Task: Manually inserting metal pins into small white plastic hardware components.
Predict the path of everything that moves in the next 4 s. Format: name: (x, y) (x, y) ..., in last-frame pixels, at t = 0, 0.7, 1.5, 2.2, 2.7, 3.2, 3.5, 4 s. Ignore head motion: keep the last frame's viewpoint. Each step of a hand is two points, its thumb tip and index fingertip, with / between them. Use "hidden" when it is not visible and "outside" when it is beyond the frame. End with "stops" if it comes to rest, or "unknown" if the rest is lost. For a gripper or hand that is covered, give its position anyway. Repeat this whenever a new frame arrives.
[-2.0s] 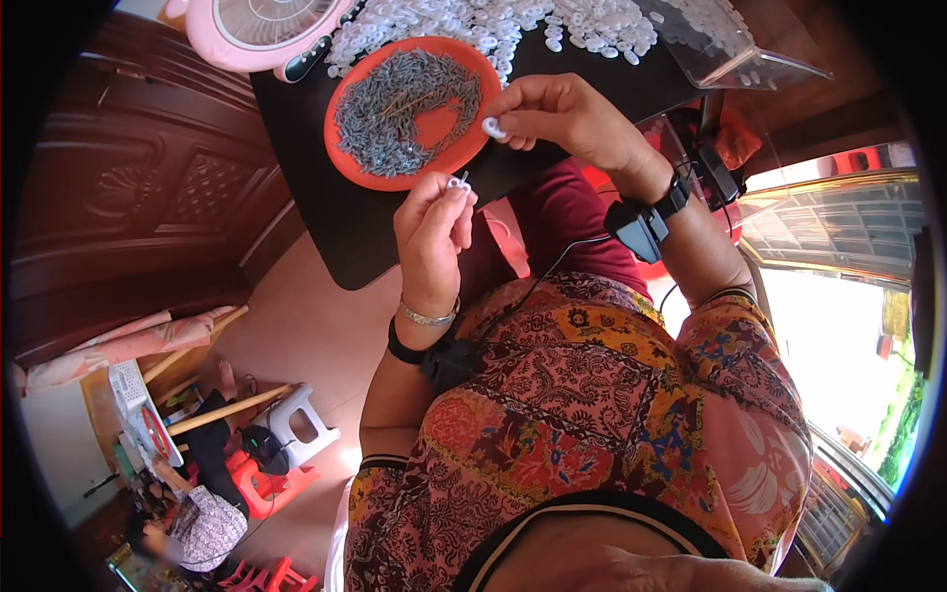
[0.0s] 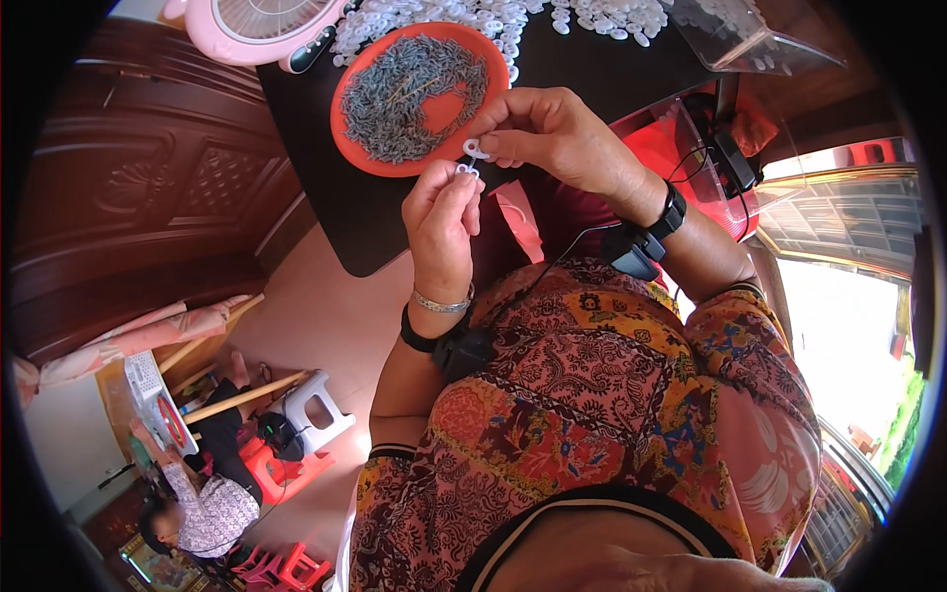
white oval plastic housing: (475, 149) (467, 156) (470, 172) (469, 182) (469, 180) (459, 177) (464, 178) (454, 173)
right hand: (484, 145)/(474, 142) (478, 175)/(468, 152) (470, 192)/(455, 154) (471, 199)/(458, 173) (468, 203)/(449, 165) (467, 204)/(464, 170) (474, 199)/(464, 167) (474, 194)/(473, 179)

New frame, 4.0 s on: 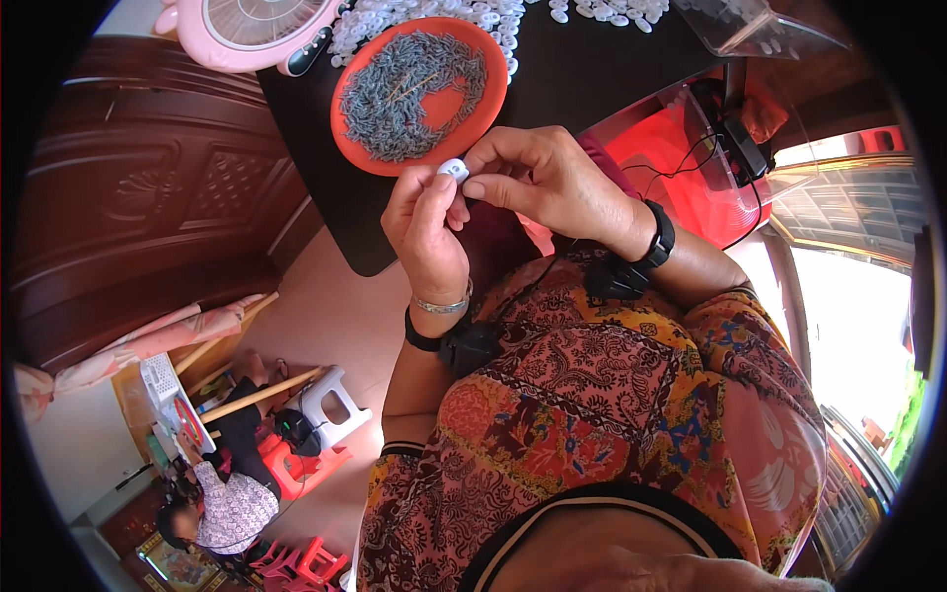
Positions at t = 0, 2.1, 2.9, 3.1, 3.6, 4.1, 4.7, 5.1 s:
white oval plastic housing: (453, 170) (454, 189) (466, 195) (466, 193) (475, 201) (466, 198) stops
left hand: (437, 177)/(450, 178) (437, 189)/(455, 206) (451, 199)/(472, 173) (441, 194)/(463, 181) (457, 185)/(470, 206) (444, 180)/(469, 203) (441, 193)/(460, 204) (437, 196)/(455, 214)
right hand: (473, 191)/(471, 176) (463, 210)/(478, 219) (480, 196)/(485, 220) (481, 201)/(487, 223) (485, 218)/(492, 191) (487, 215)/(487, 189) (479, 222)/(483, 185) (481, 226)/(483, 188)

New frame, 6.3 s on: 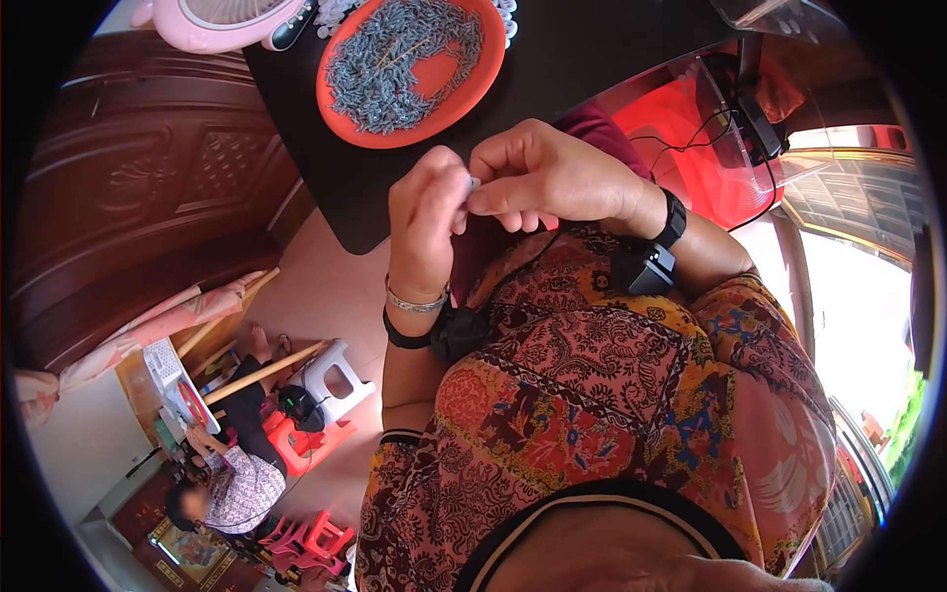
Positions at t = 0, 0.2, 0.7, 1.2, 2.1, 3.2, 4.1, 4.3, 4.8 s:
white oval plastic housing: (473, 185) hidden hidden hidden (430, 153) (452, 139) (450, 148) (457, 149) (464, 153)
white plastic insert with metal pin: hidden hidden hidden hidden (458, 130) (487, 125) (486, 142) (482, 149) (477, 156)
left hand: (457, 169)/(460, 198) (463, 163)/(464, 196) (459, 162)/(462, 196) (438, 147)/(457, 172) (394, 139)/(434, 159) (432, 138)/(461, 151) (438, 151)/(454, 165) (442, 151)/(456, 167) (451, 148)/(464, 168)
right hand: (473, 198)/(481, 215) (475, 198)/(481, 216) (475, 193)/(489, 212) (477, 147)/(483, 167) (470, 133)/(465, 165) (500, 129)/(503, 155) (493, 145)/(509, 165) (491, 151)/(500, 169) (486, 164)/(498, 176)

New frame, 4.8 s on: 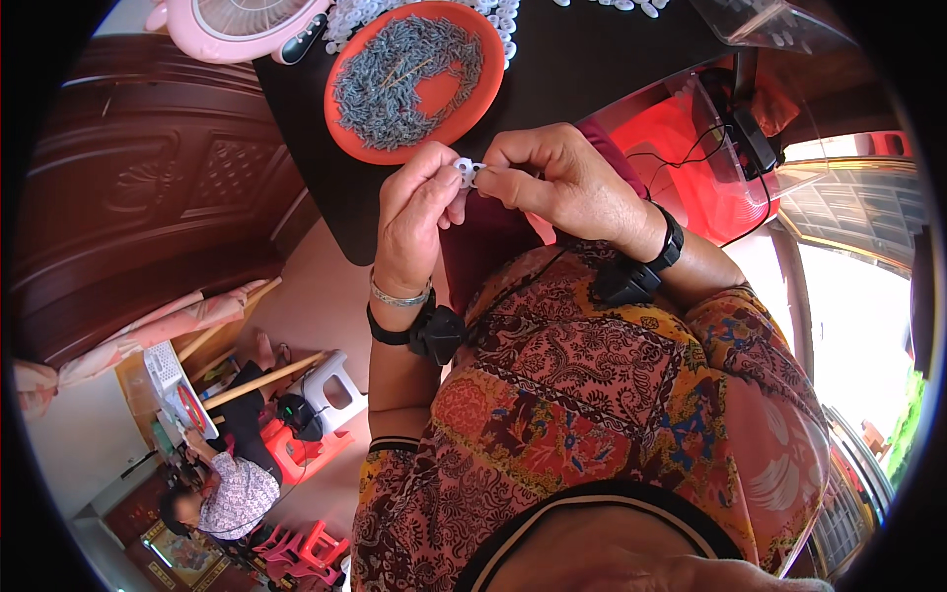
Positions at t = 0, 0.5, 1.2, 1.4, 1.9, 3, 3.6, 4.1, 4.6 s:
white plastic insert with metal pin: (475, 175) (480, 191) (482, 190) (483, 190) (483, 190) hidden (475, 197) (475, 190) (476, 183)
left hand: (451, 167)/(463, 186) (448, 167)/(464, 193) (444, 170)/(476, 169) (446, 169)/(475, 178) (449, 155)/(460, 200) (453, 170)/(454, 206) (448, 170)/(473, 161) (436, 162)/(453, 183) (447, 167)/(462, 194)
right hand: (483, 183)/(495, 194) (479, 210)/(472, 174) (483, 213)/(471, 174) (487, 212)/(471, 176) (484, 203)/(463, 167) (479, 211)/(461, 175) (473, 211)/(452, 166) (474, 203)/(453, 158) (472, 195)/(460, 161)

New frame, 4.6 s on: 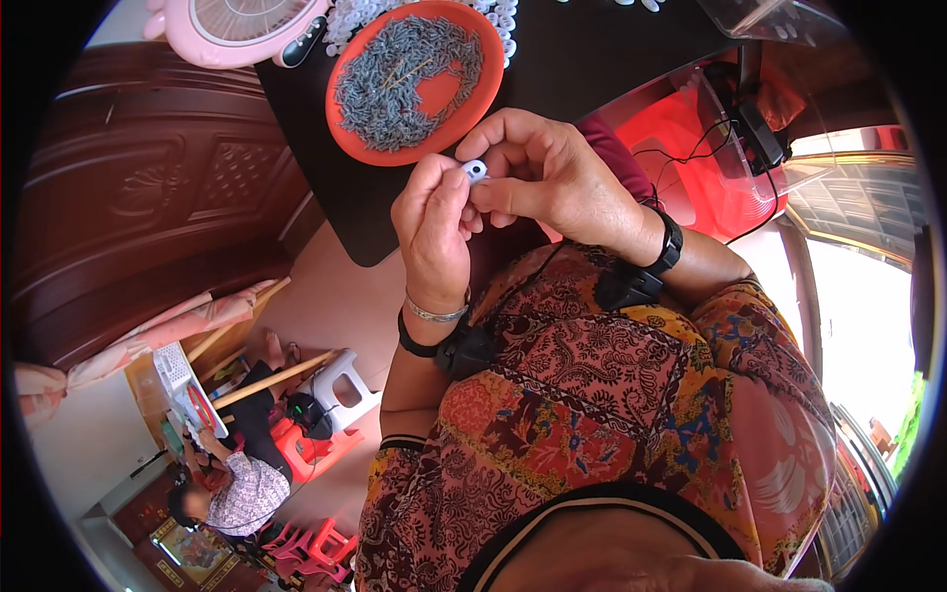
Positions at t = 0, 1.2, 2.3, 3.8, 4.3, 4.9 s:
white oval plastic housing: (473, 170) (481, 190) (486, 193) (469, 177) (445, 173) (450, 174)
left hand: (452, 166)/(467, 193) (453, 177)/(471, 199) (459, 185)/(468, 215) (461, 180)/(478, 191) (426, 166)/(451, 192) (460, 172)/(478, 186)
right hand: (477, 195)/(464, 160) (479, 218)/(478, 184) (484, 217)/(485, 189) (489, 193)/(503, 211) (479, 205)/(484, 180) (488, 191)/(474, 160)

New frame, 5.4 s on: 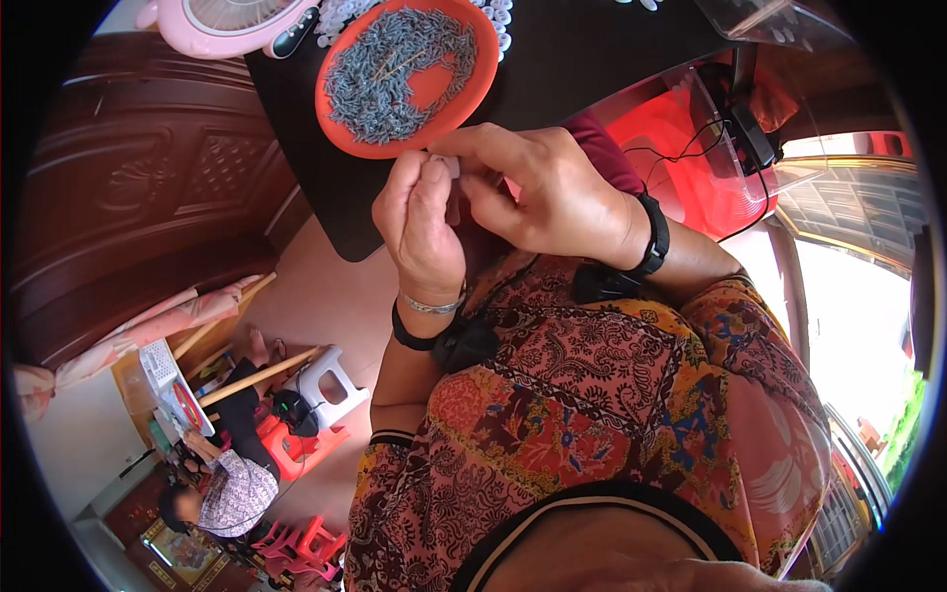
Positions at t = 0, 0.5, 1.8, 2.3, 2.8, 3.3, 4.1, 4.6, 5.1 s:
white oval plastic housing: (448, 166) (451, 176) (454, 190) (463, 195) (462, 189) (466, 184) (467, 183) (461, 184) (456, 184)
left hand: (432, 163)/(453, 171) (425, 173)/(448, 185) (426, 174)/(446, 194) (437, 173)/(454, 189) (432, 168)/(452, 191) (437, 168)/(456, 193) (438, 172)/(458, 196) (432, 178)/(450, 203) (425, 180)/(446, 199)
right hand: (473, 188)/(446, 147) (462, 199)/(460, 159) (464, 212)/(454, 174) (465, 224)/(467, 188) (463, 218)/(461, 183) (466, 207)/(467, 176) (465, 207)/(466, 175) (463, 210)/(458, 175) (460, 210)/(443, 168)

